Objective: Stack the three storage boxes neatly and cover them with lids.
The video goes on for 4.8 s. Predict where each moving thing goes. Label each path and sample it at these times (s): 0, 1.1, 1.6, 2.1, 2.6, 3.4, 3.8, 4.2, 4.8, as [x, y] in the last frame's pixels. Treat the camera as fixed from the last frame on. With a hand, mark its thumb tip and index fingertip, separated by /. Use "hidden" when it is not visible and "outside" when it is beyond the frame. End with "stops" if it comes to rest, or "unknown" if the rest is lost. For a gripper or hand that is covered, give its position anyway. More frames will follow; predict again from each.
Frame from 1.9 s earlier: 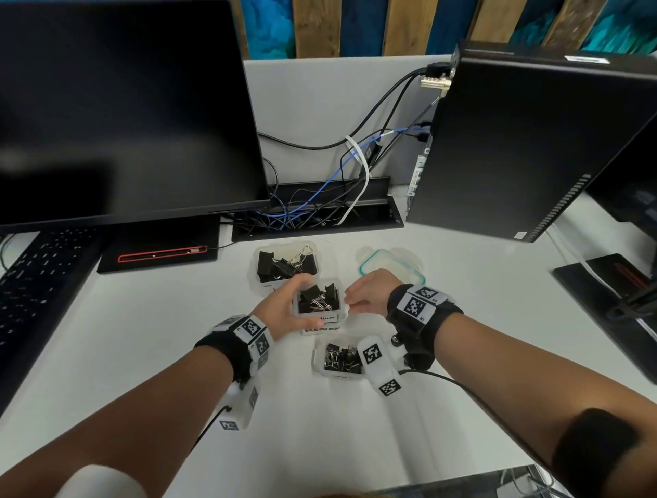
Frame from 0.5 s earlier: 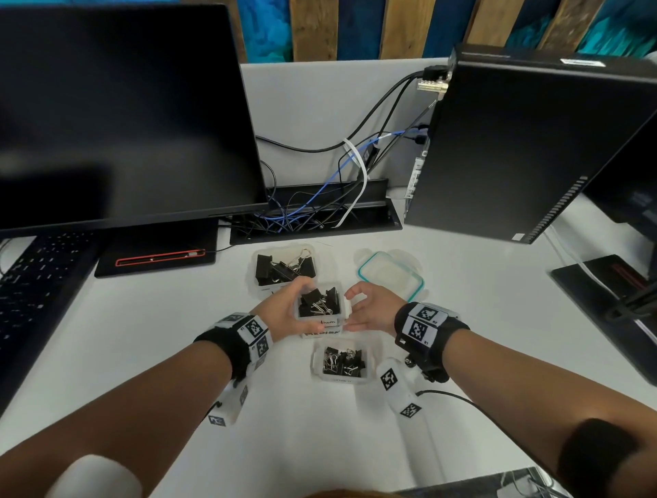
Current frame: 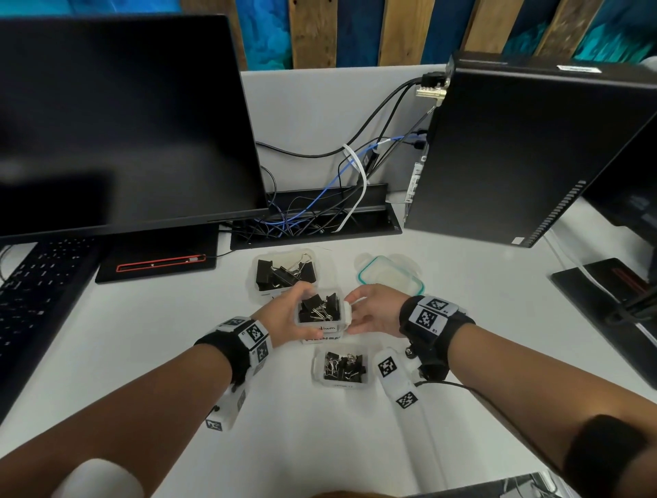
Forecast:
right hand: [352, 322]/[343, 308] [347, 308]/[351, 308] [348, 307]/[348, 305] [344, 302]/[341, 306] [349, 298]/[341, 297] [339, 326]/[337, 303] [340, 328]/[341, 304] [344, 321]/[346, 307] [345, 309]/[342, 304]

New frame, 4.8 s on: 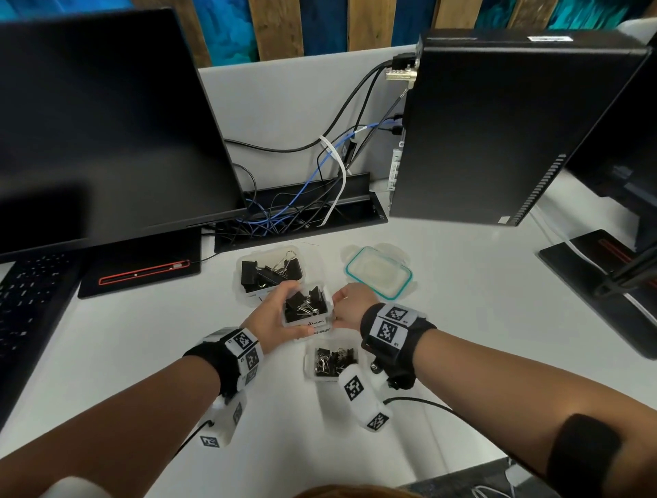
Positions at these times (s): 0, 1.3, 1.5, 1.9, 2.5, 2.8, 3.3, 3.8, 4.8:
clear clip box labelled Medium: [307, 307] [303, 313] [302, 314] [302, 313] [303, 314] [303, 314] [302, 316] [295, 317] [295, 318]
left hand: [314, 330]/[303, 286] [307, 340]/[303, 287] [305, 337]/[296, 286] [309, 337]/[298, 287] [309, 341]/[302, 292] [309, 340]/[303, 290] [291, 346]/[283, 303] [288, 346]/[286, 305] [293, 340]/[289, 301]
right hand: [333, 304]/[330, 299] [334, 319]/[321, 303] [329, 322]/[320, 303] [311, 308]/[323, 307] [319, 309]/[321, 302] [315, 312]/[326, 308] [336, 315]/[328, 306] [309, 341]/[296, 293] [315, 336]/[310, 297]

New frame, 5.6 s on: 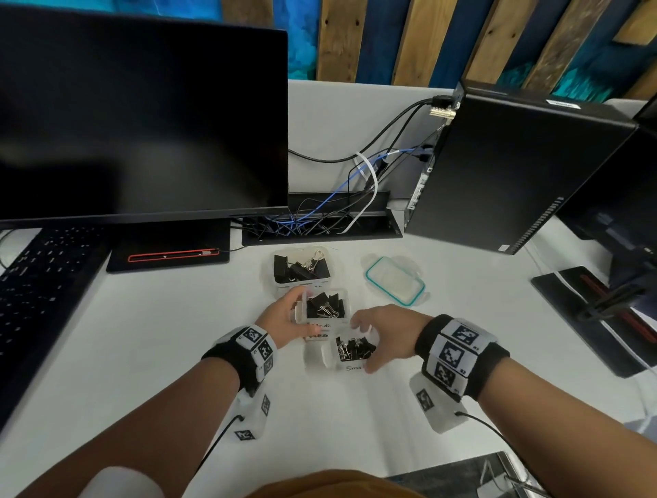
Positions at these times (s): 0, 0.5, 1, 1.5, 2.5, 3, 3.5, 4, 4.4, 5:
clear clip box labelled Medium: [325, 311] [326, 320] [327, 324] stops
clear clip box labelled Small: [353, 350] [335, 288] [326, 295] stops
left hand: [320, 329]/[314, 293] [319, 332]/[314, 291] [321, 332]/[313, 290] [320, 331]/[313, 292] [314, 330]/[307, 304] [301, 314]/[301, 294] [293, 314]/[299, 293] [294, 308]/[300, 295] [298, 307]/[308, 288] [298, 302]/[313, 285]
right hand: [362, 367]/[350, 325] [344, 303]/[334, 260] [332, 310]/[323, 273] [331, 312]/[322, 278] [329, 313]/[319, 271] [331, 314]/[321, 271] [332, 314]/[321, 271] stops

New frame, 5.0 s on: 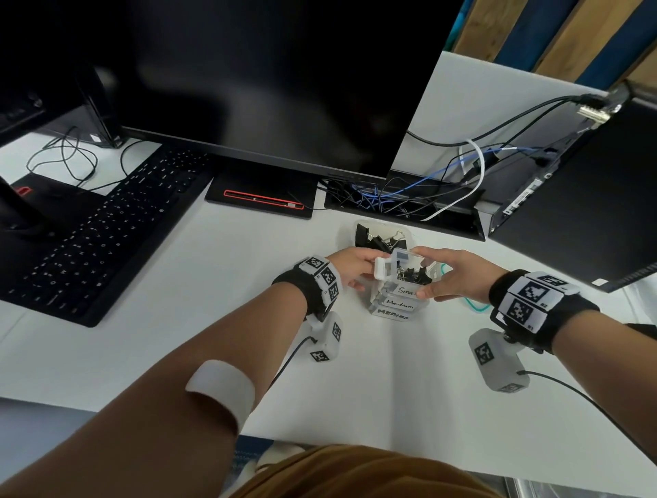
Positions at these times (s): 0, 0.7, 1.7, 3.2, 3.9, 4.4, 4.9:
clear clip box labelled Small: [410, 276] [412, 278] [415, 280] [413, 280] [429, 286] stops
teal-rimmed lid: [475, 303] [475, 303] [475, 303] [475, 303] [479, 277] [484, 283] [482, 293]
left hand: [377, 273]/[394, 262] [416, 279]/[424, 249] [417, 284]/[426, 253] [415, 299]/[411, 251] [423, 307]/[426, 271] [421, 307]/[422, 269] [420, 307]/[419, 270]
right hand: [418, 295]/[408, 251] [441, 305]/[418, 282] [448, 287]/[449, 279] [457, 293]/[461, 292] [470, 301]/[472, 288] [468, 307]/[486, 279] [476, 309]/[487, 289]

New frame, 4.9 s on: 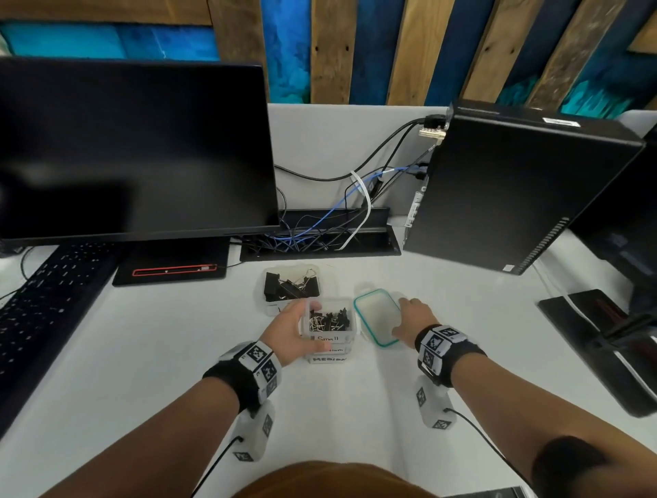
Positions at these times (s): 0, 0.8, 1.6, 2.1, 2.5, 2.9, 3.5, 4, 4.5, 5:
teal-rimmed lid: [380, 316] [373, 312] [370, 324] [371, 317] [375, 334] stops
clear plastic lid: hidden hidden hidden hidden [385, 313] [367, 284] [333, 310] [331, 312] stops
left hand: [327, 345]/[321, 307] [329, 345]/[322, 309] [330, 344]/[323, 307] [331, 344]/[323, 308] [328, 340]/[321, 303] [326, 345]/[322, 306] [330, 343]/[323, 302] [329, 344]/[322, 307] [306, 341]/[305, 310] [315, 314]/[316, 305]
right hand: [393, 328]/[402, 305] [380, 334]/[397, 313] [372, 344]/[395, 321] [376, 340]/[396, 318] [378, 334]/[398, 300] [365, 304]/[371, 265] [342, 330]/[329, 296] [340, 331]/[311, 295] stops

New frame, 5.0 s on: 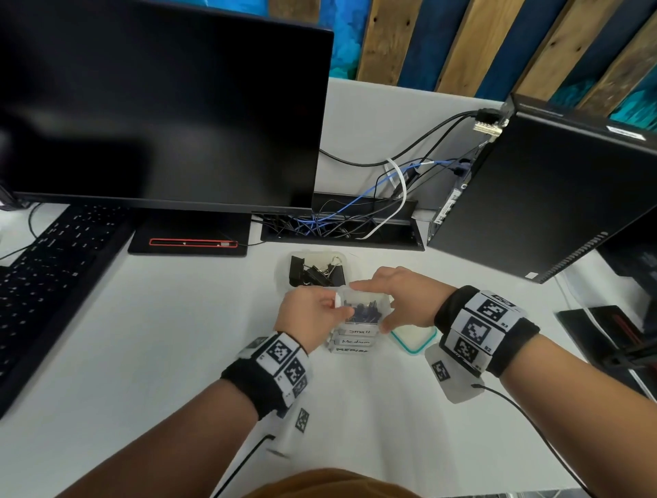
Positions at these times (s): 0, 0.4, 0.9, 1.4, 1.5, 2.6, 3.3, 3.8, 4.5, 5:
teal-rimmed lid: [414, 338] [414, 338] [414, 338] [414, 338] [414, 338] [414, 338] [406, 318] [400, 324] [368, 225] [332, 235]
left hand: [352, 307]/[352, 297] [350, 308]/[344, 296] [366, 313]/[359, 265] [374, 325]/[373, 281] [372, 325]/[373, 281] [369, 337]/[366, 275] [309, 280]/[315, 277] [300, 286]/[299, 268] [297, 251]/[302, 257] [314, 237]/[308, 234]
right hand: [374, 325]/[345, 281] [375, 327]/[348, 283] [375, 330]/[369, 277] [380, 325]/[373, 299] [392, 320]/[381, 294] [383, 281]/[375, 294] [395, 339]/[416, 285] [410, 308]/[412, 302] [371, 235]/[378, 228] [350, 269]/[352, 260]

